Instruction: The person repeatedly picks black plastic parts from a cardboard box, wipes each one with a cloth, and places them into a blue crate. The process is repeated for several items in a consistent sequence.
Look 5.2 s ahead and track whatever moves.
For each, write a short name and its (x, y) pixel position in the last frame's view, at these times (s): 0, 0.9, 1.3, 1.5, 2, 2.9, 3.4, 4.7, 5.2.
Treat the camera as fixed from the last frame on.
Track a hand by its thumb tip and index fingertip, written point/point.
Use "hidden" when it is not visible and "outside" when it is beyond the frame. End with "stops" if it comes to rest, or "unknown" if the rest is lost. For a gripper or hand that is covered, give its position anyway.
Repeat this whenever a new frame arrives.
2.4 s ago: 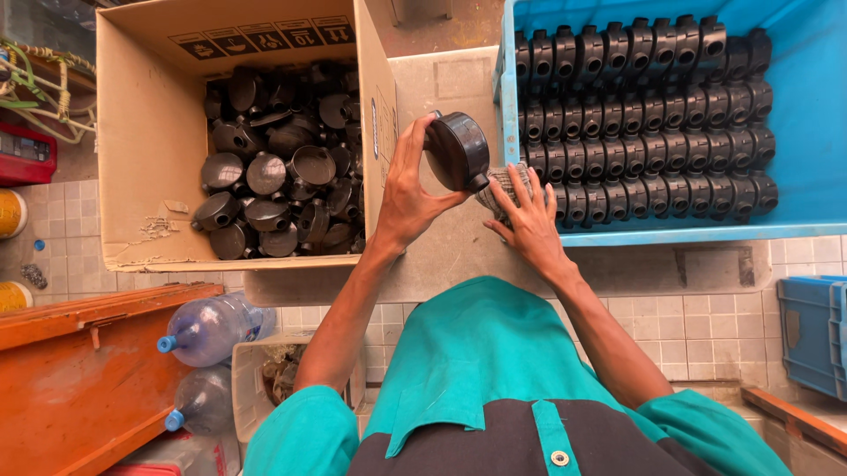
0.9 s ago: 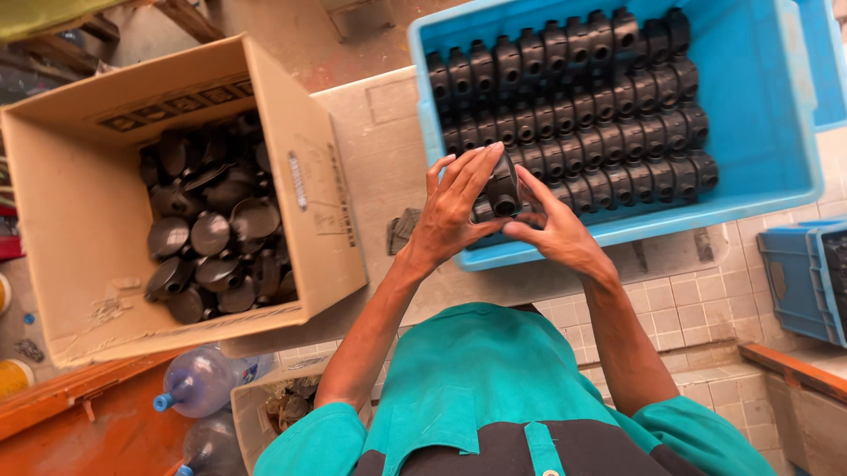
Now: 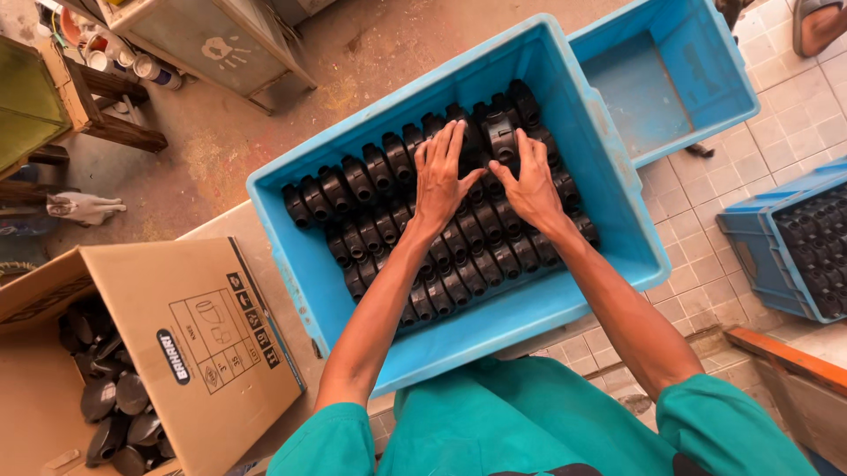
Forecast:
round black plastic part: (500, 139) (481, 117) (481, 118) (481, 116) (472, 115) stops
round black plastic part: hidden hidden hidden hidden hidden hidden hidden (74, 429) (262, 418)
left hand: (480, 170)/(461, 123) (472, 158)/(456, 116) (471, 160)/(457, 119) (471, 157)/(457, 117) (473, 163)/(455, 119) (205, 425)/(166, 418) (71, 369)/(38, 360) outside (283, 430)/(215, 419)
right hand: (493, 165)/(518, 132) (485, 147)/(498, 102) (488, 146)/(495, 107) (482, 144)/(498, 100) (487, 160)/(504, 107) (270, 359)/(275, 356) (49, 410)/(45, 389) (116, 412)/(115, 369) (277, 405)/(280, 375)

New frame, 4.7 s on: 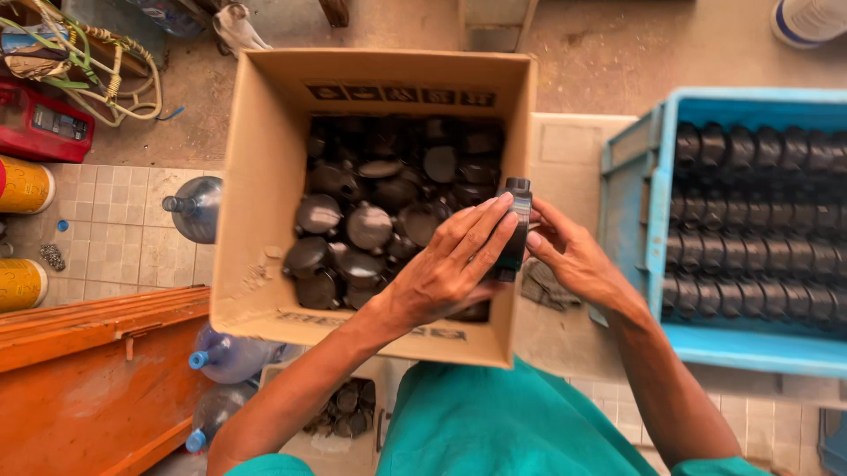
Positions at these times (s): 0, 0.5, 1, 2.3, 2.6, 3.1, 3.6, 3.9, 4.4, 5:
round black plastic part: (511, 230) (607, 324) (552, 318) (683, 317) (688, 308) (680, 292) (673, 293) (703, 291) (704, 309) (682, 281)
grey checked cloth: (545, 284) (545, 284) (549, 270) (683, 294) (670, 288) (673, 317) (670, 301) (706, 273) (682, 269) (664, 282)
left hand: (519, 273)/(520, 217) (614, 347)/(600, 300) (555, 337)/(541, 304) (695, 340)/(698, 299) (699, 330)/(704, 291) (678, 323)/(706, 280) (663, 314)/(689, 266) (696, 315)/(714, 269) (678, 293)/(744, 265) (704, 314)/(735, 260)
right hand: (521, 237)/(514, 194) (631, 320)/(616, 293) (560, 287)/(561, 280) (692, 350)/(700, 317) (696, 341)/(699, 306) (661, 313)/(698, 277) (733, 274)/(699, 261) (677, 349)/(676, 310) (701, 307)/(703, 268) (686, 278)/(676, 249)

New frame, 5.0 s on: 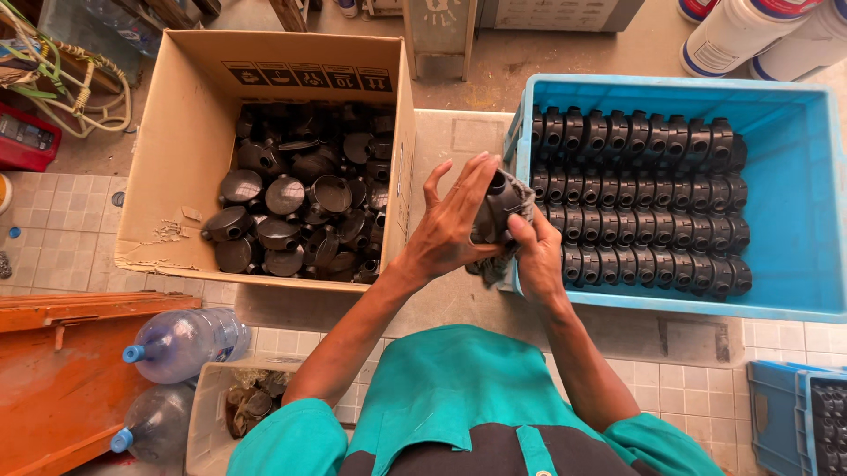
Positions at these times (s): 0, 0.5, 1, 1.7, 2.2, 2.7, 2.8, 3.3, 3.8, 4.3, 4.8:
round black plastic part: (499, 208) (477, 190) (498, 196) (493, 197) (502, 174) (497, 201) (499, 198) (505, 183) (507, 213) (502, 202) (508, 199)
grey checked cloth: (512, 227) (498, 214) (514, 231) (528, 220) (515, 214) (534, 215) (532, 223) (519, 226) (525, 206) (516, 234) (522, 229)
left hand: (509, 229)/(496, 164) (488, 215)/(468, 153) (504, 218)/(493, 161) (487, 220)/(511, 161) (521, 213)/(492, 137) (478, 223)/(520, 173) (482, 218)/(519, 169) (524, 217)/(496, 144) (513, 246)/(527, 169) (513, 237)/(499, 161) (503, 248)/(518, 170)
right hand: (514, 214)/(511, 194) (521, 250)/(491, 203) (532, 203)/(539, 188) (530, 200)/(543, 181) (511, 224)/(528, 206) (529, 216)/(541, 201) (539, 206)/(546, 193) (517, 228)/(538, 205) (522, 211)/(538, 185) (518, 233)/(531, 207) (519, 219)/(545, 187)

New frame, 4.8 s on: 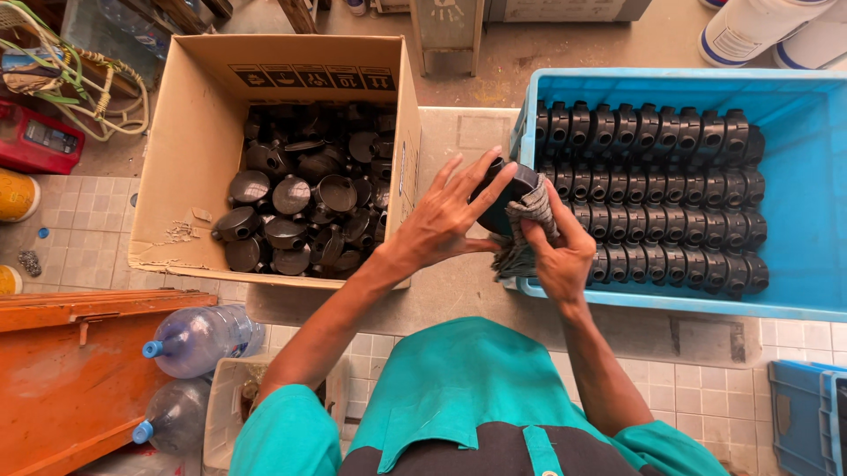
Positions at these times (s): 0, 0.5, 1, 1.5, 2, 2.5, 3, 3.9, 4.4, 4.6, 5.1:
round black plastic part: (510, 197) (508, 194) (508, 192) (502, 217) (491, 196) (467, 204) (500, 217) (777, 199) (813, 172) (797, 153) (770, 139)
grey checked cloth: (525, 227) (526, 232) (531, 240) (540, 223) (516, 213) (534, 242) (526, 248) stops
left hand: (505, 246)/(518, 168) (518, 226)/(504, 159) (526, 221)/(491, 159) (500, 243)/(516, 175) (509, 232)/(494, 155) (490, 236)/(458, 168) (516, 248)/(489, 183) (744, 228)/(778, 161) (769, 215)/(785, 148) (737, 198)/(771, 136) (724, 165)/(747, 128)
right hand: (521, 217)/(548, 184) (529, 216)/(550, 190) (533, 218)/(545, 218) (541, 209)/(540, 199) (516, 225)/(522, 201) (570, 228)/(577, 218) (518, 245)/(542, 209) (751, 233)/(783, 213) (807, 191)/(845, 167) (793, 170)/(832, 150) (755, 160)/(782, 136)

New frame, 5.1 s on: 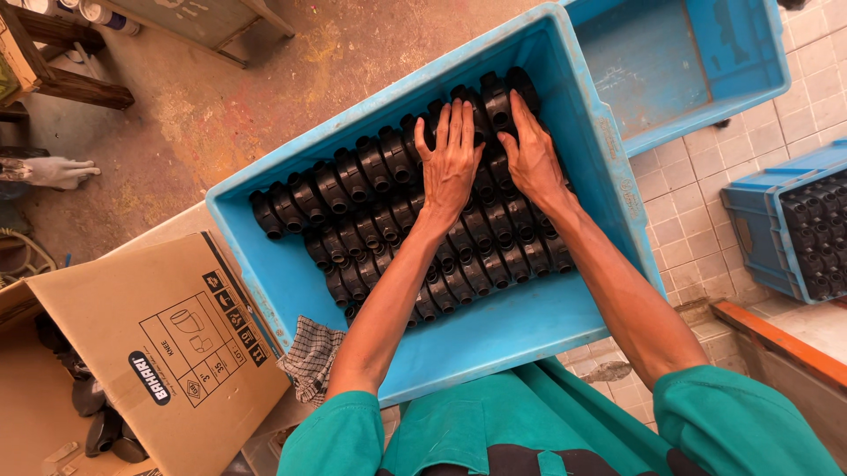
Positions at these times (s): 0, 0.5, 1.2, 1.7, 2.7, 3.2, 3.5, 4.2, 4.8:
round black plastic part: (112, 392) (112, 392) (112, 392) (112, 392) (5, 475) (172, 473) (221, 447) (203, 463) outside
grey checked cloth: (312, 358) (312, 358) (312, 358) (312, 358) (312, 358) (312, 358) (311, 358) (340, 346) (297, 368)
left hand: (481, 140)/(466, 104) (479, 155)/(464, 117) (219, 460)/(198, 453) (120, 442)/(52, 417) outside outside (263, 442)/(192, 446) (253, 458)/(174, 454) outside
right hand: (500, 130)/(511, 90) (504, 146)/(532, 96) (268, 398)/(272, 388) outside/(20, 449) (71, 470)/(19, 434) outside/(188, 435) (280, 393)/(265, 371) (299, 376)/(321, 374) (262, 414)/(273, 416)

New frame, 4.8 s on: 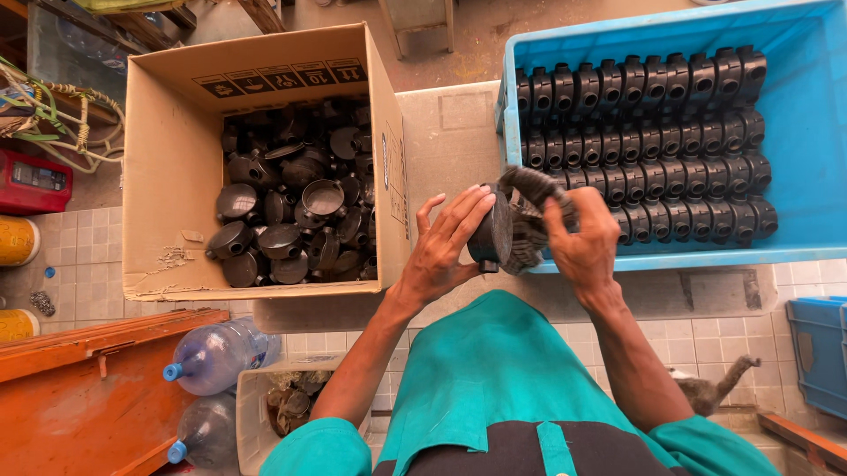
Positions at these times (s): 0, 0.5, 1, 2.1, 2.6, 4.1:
round black plastic part: (491, 227) (490, 210) (494, 206) (502, 213) (504, 198) (480, 198)
grey checked cloth: (532, 212) (512, 178) (526, 187) (517, 147) (528, 169) (508, 179)
left hand: (503, 259)/(492, 199) (512, 240)/(492, 180) (516, 236)/(495, 180) (518, 236)/(498, 176) (516, 243)/(482, 162) (511, 229)/(470, 161)
right hand: (555, 198)/(558, 208) (516, 227)/(509, 185) (514, 246)/(514, 202) (524, 200)/(512, 167) (533, 197)/(527, 178) (506, 234)/(497, 196)

